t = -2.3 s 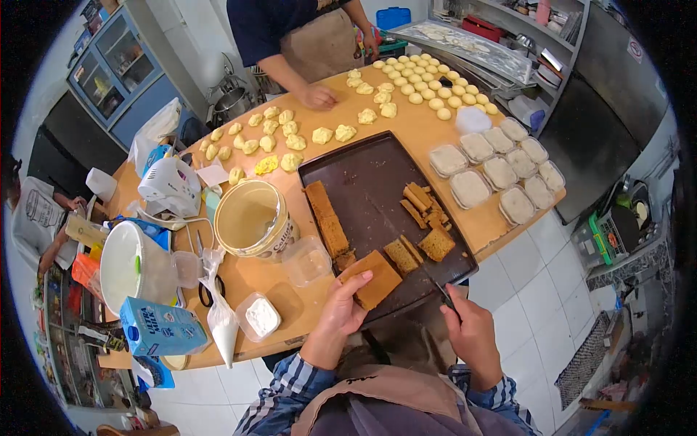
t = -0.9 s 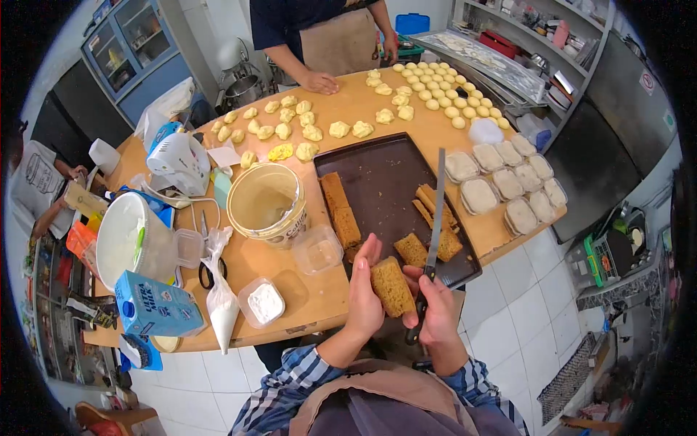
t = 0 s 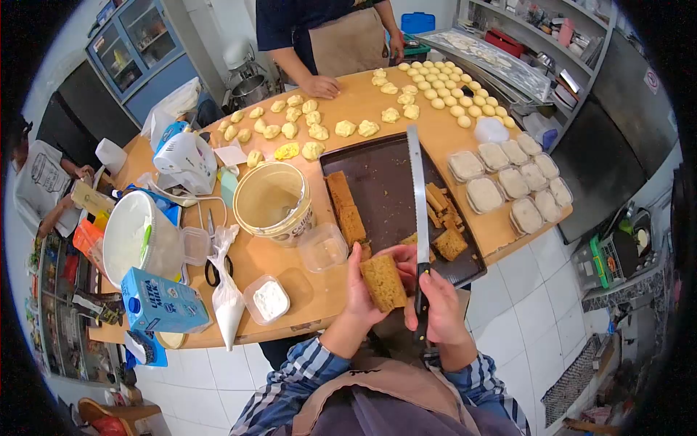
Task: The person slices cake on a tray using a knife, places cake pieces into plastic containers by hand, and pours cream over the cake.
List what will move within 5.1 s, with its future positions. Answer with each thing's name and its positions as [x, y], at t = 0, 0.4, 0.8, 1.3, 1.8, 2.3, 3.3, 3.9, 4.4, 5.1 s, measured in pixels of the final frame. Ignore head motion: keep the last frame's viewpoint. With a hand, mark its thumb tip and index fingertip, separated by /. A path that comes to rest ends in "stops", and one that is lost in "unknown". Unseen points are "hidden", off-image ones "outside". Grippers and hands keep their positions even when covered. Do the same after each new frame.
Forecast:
serrated knife with black handle: [421, 227] [420, 248] [414, 277] [407, 286] [415, 298] [414, 298] [412, 302] [408, 294] [408, 289] [415, 297]
brown cake block: [383, 282] [380, 268] [379, 259] [374, 256] [373, 257] [373, 257] [371, 262] [378, 264] [378, 258] [378, 256]
left hand: [346, 243]/[404, 246] [330, 245]/[385, 244] [332, 246]/[372, 233] [324, 243]/[367, 230] [323, 243]/[365, 230] [322, 242]/[365, 230] [321, 247]/[364, 233] [326, 251]/[369, 235] [328, 244]/[370, 232] [328, 240]/[372, 233]
right hand: [419, 275]/[402, 263] [449, 323]/[446, 307] [440, 337]/[449, 311] [439, 342]/[447, 316] [440, 345]/[448, 319] [439, 346]/[448, 318] [439, 352]/[448, 326] [439, 350]/[447, 325] [439, 343]/[448, 319] [436, 336]/[442, 312]

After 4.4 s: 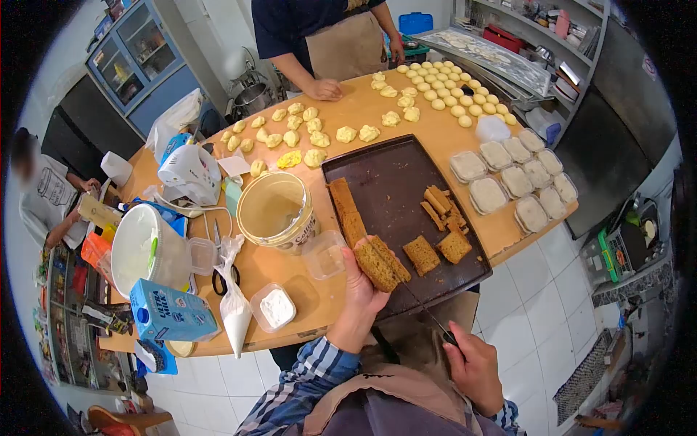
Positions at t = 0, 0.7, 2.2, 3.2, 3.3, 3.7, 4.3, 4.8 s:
serrated knife with black handle: [412, 294] [419, 302] [414, 295] [416, 297] [410, 291] [403, 292] [403, 287] [388, 284]
left hand: [331, 251]/[373, 238] [330, 248]/[374, 239] [334, 244]/[383, 240] [346, 250]/[390, 241] [336, 249]/[388, 240] [329, 248]/[380, 240] [327, 249]/[372, 244] [322, 253]/[368, 242]
right hand: [444, 347]/[452, 323] [441, 340]/[446, 316] [436, 332]/[443, 310] [432, 332]/[439, 311] [431, 329]/[439, 309] [425, 329]/[432, 309] [432, 337]/[438, 309] [430, 346]/[433, 320]

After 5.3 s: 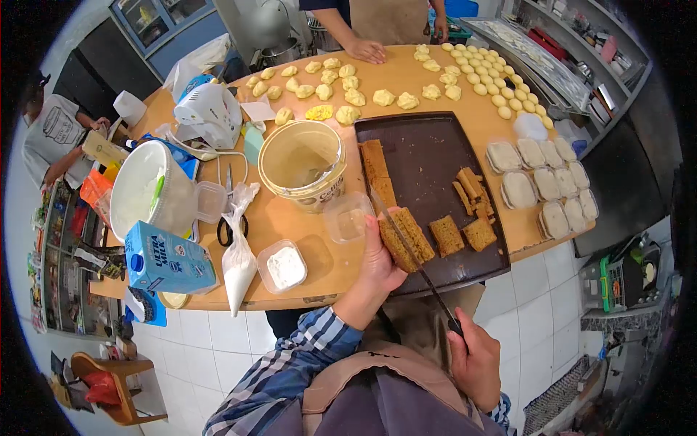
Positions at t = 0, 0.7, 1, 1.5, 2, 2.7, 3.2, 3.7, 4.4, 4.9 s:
serrated knife with black handle: [416, 265] [422, 265] [424, 264] [422, 259] [425, 271] [429, 273] [424, 268] [423, 272] [428, 275] [443, 257]
left hand: [351, 217]/[400, 213] [358, 212]/[403, 210] [364, 210]/[408, 208] [364, 207]/[407, 208] [360, 207]/[405, 212] [368, 206]/[411, 213] [373, 207]/[415, 213] [365, 206]/[410, 211] [371, 205]/[412, 204] [380, 202]/[420, 204]
right hand: [449, 335]/[459, 308] [448, 325]/[458, 300] [448, 322]/[459, 297] [448, 318]/[460, 294] [445, 316]/[454, 294] [444, 315]/[455, 295] [440, 310]/[449, 291] [439, 312]/[446, 294] [448, 318]/[453, 301] [462, 315]/[465, 297]

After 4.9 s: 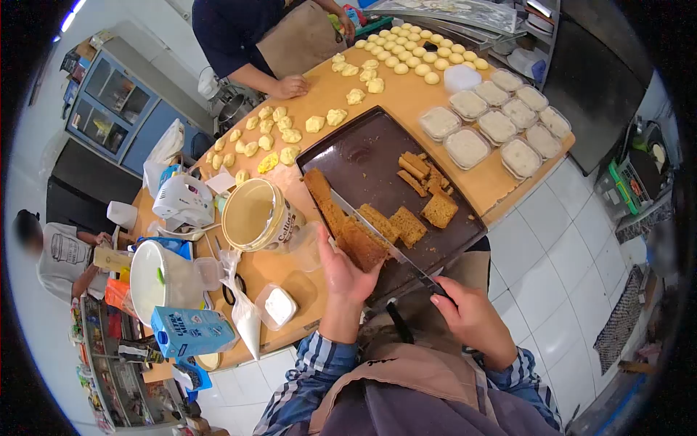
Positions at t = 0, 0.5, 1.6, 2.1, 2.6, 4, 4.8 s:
serrated knife with black handle: [394, 251] [406, 252] [393, 261] [390, 263] [423, 249] [411, 180] [422, 188]
brown cake block: [360, 244] [370, 241] [360, 257] [360, 257] [362, 257] [363, 260] [341, 267]
left hand: [315, 226]/[360, 210] [337, 225]/[370, 216] [335, 277]/[338, 258] [331, 287]/[336, 266] [381, 283]/[336, 238] [371, 273]/[338, 242] [337, 277]/[314, 253]
right hand: [435, 299]/[434, 280] [436, 295]/[431, 293] [431, 308]/[428, 308] [428, 314]/[427, 298] [455, 304]/[453, 286] [454, 207]/[455, 189] [423, 235]/[427, 210]

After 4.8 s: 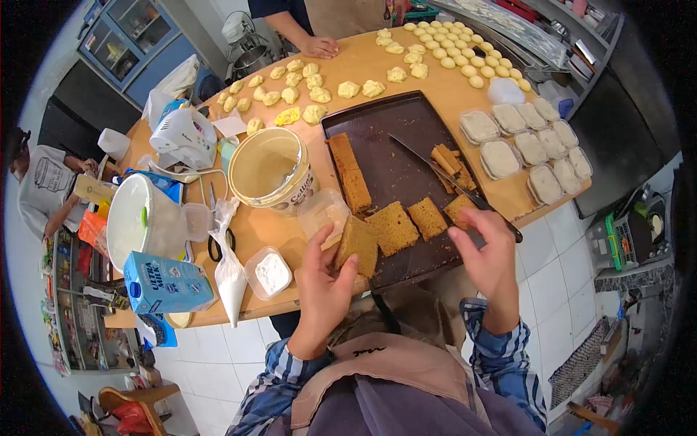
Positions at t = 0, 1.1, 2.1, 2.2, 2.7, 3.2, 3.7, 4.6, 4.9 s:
brown cake block: [357, 246] [416, 255] [409, 172] [397, 176] [403, 180] stops
small brown cake slice: [427, 218] [427, 218] [427, 218] [427, 218] [425, 216] [421, 222] [443, 216] [378, 225] [384, 215]
square brown cake slice: [392, 228] [392, 228] [405, 228] [406, 229] [400, 226] [400, 237] [408, 257] [402, 261] [402, 261]
left hand: [355, 257]/[334, 225] [388, 261]/[377, 227] [406, 252]/[391, 197] [405, 253]/[389, 200] [399, 246]/[385, 192] [399, 264]/[389, 207] [412, 278]/[401, 218] [345, 190]/[391, 201] [345, 179]/[392, 191]
right hand: [455, 234]/[464, 210] [429, 253]/[431, 237] [422, 165]/[425, 155] [409, 167]/[413, 159] [433, 220]/[439, 208] [427, 222]/[431, 196] [449, 216]/[462, 190] [489, 220]/[486, 199] [497, 232]/[501, 208]

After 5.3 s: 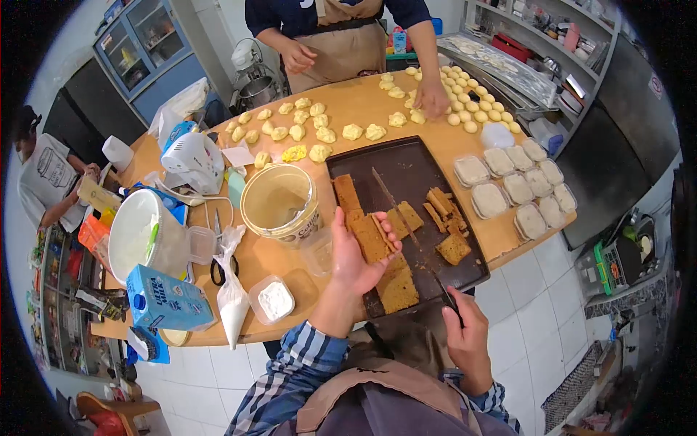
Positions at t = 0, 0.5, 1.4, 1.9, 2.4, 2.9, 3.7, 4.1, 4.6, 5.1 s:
serrated knife with black handle: [419, 249] [384, 277] [407, 261] [396, 276] [389, 276] [394, 274] [433, 240] [439, 208] [477, 180] [446, 248]
small brown cake slice: [371, 238] [358, 234] [369, 238] [369, 238] [361, 236] [362, 236] [386, 251] [401, 240] [415, 237] [372, 241]
left hand: [338, 208]/[381, 218] [326, 209]/[361, 213] [351, 210]/[375, 222] [355, 212]/[375, 220] [351, 213]/[374, 220] [351, 213]/[374, 220] [378, 223]/[392, 219] [378, 213]/[403, 214] [371, 225]/[398, 212] [339, 218]/[383, 222]
right hand: [446, 310]/[451, 289] [431, 328]/[436, 305] [436, 319]/[437, 303] [440, 326]/[445, 305] [439, 324]/[445, 303] [439, 322]/[443, 303] [448, 304]/[444, 291] [431, 279]/[435, 265] [420, 251]/[425, 244] [457, 294]/[457, 279]

